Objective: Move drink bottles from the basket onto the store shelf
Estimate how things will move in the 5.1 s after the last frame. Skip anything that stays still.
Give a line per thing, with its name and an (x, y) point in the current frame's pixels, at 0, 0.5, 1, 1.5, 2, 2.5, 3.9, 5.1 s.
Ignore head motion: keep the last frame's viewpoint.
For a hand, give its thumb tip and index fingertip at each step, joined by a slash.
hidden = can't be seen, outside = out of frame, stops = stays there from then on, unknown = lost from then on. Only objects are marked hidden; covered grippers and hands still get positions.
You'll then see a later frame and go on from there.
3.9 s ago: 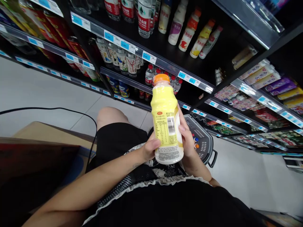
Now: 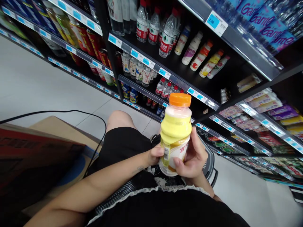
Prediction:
yellow drink bottle with orange cap: (175, 134) (175, 135) (176, 131) (168, 111) (170, 112) (171, 112) (176, 117) (174, 123)
left hand: (165, 152)/(182, 154) (166, 152)/(181, 152) (171, 147)/(186, 139) (164, 134)/(177, 120) (164, 134)/(178, 122) (162, 134)/(178, 121) (170, 125)/(165, 101) (163, 126)/(175, 115)
right hand: (173, 158)/(192, 128) (172, 160)/(192, 129) (176, 149)/(191, 121) (167, 154)/(184, 119) (164, 156)/(184, 120) (158, 160)/(186, 121) (193, 142)/(181, 123) unknown

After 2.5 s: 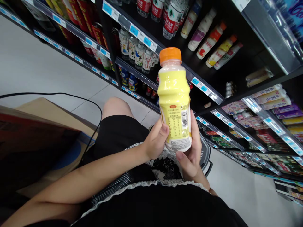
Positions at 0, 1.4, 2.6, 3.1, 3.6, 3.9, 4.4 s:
yellow drink bottle with orange cap: (175, 101) (180, 107) (179, 113) (176, 110) (176, 112) (175, 115) (172, 110)
left hand: (164, 124)/(182, 112) (174, 115)/(170, 87) (166, 116)/(180, 104) (162, 112)/(175, 102) (161, 113)/(175, 98) (157, 106)/(176, 99) (161, 112)/(173, 97)
right hand: (158, 152)/(192, 112) (198, 136)/(183, 114) unknown

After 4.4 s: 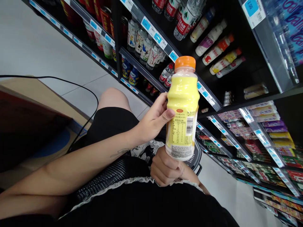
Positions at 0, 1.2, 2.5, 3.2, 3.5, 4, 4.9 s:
yellow drink bottle with orange cap: hidden (170, 101) (224, 66) (222, 62) (222, 62) (221, 63) (226, 51)
left hand: (175, 110)/(183, 97) (151, 98)/(168, 102) (125, 88)/(124, 88) (133, 90)/(130, 92) (132, 91)/(129, 91) (128, 95)/(131, 95) (124, 89)/(123, 91)
right hand: (174, 154)/(178, 164) (174, 123)/(155, 123) (212, 71)/(217, 76) (204, 74)/(211, 77) (205, 74)/(212, 76) (204, 76)/(213, 76) (201, 58)/(216, 50)

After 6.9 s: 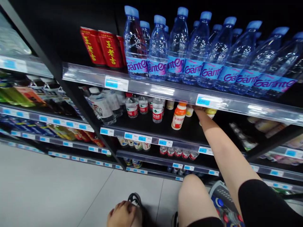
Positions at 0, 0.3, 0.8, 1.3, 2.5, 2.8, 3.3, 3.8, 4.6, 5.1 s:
red and white drink bottle: (179, 117) (179, 117) (179, 117) (179, 117) (191, 109) stops
yellow drink bottle with orange cap: (189, 111) (197, 116) (214, 121) stops
left hand: (132, 206)/(133, 207) (136, 206)/(136, 206) (139, 205)/(139, 205) (137, 205)/(138, 203) (136, 205)/(137, 205) stops
right hand: (190, 97)/(190, 99) (200, 107)/(200, 102) (219, 114)/(219, 107) (217, 114)/(221, 105) (189, 116)/(193, 111) (190, 117)/(191, 110) (187, 117)/(187, 110) (187, 119)/(187, 109) unknown

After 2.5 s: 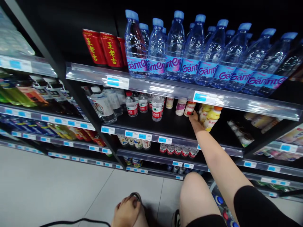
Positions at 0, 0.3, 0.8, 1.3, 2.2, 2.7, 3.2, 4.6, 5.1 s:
left hand: (136, 202)/(138, 202) (135, 202)/(137, 201) (134, 202)/(136, 202) (135, 203)/(137, 203) (135, 203)/(136, 202) (134, 203)/(136, 203) (140, 202)/(140, 203) (141, 199)/(136, 199) (138, 200)/(135, 198)
right hand: (188, 115)/(192, 111) (188, 116)/(189, 110) (186, 116)/(185, 109) (186, 118)/(185, 109) unknown

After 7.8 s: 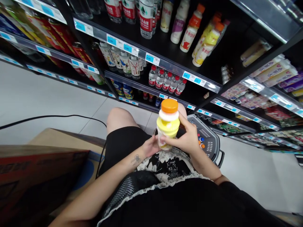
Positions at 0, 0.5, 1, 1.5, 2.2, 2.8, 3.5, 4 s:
yellow drink bottle with orange cap: (168, 124) (171, 123) (167, 131) (168, 132) (167, 134) stops
left hand: (156, 137)/(170, 136) (167, 147)/(172, 138) (151, 145)/(172, 156) (154, 143)/(173, 155) (155, 144)/(174, 155) (154, 145)/(174, 155) (155, 145)/(179, 156) (156, 145)/(179, 154)
right hand: (161, 140)/(171, 110) (162, 132)/(175, 108) (168, 144)/(174, 110) (161, 153)/(176, 108) (159, 153)/(172, 111) (158, 154)/(172, 111) (160, 150)/(172, 112) (160, 151)/(174, 111)

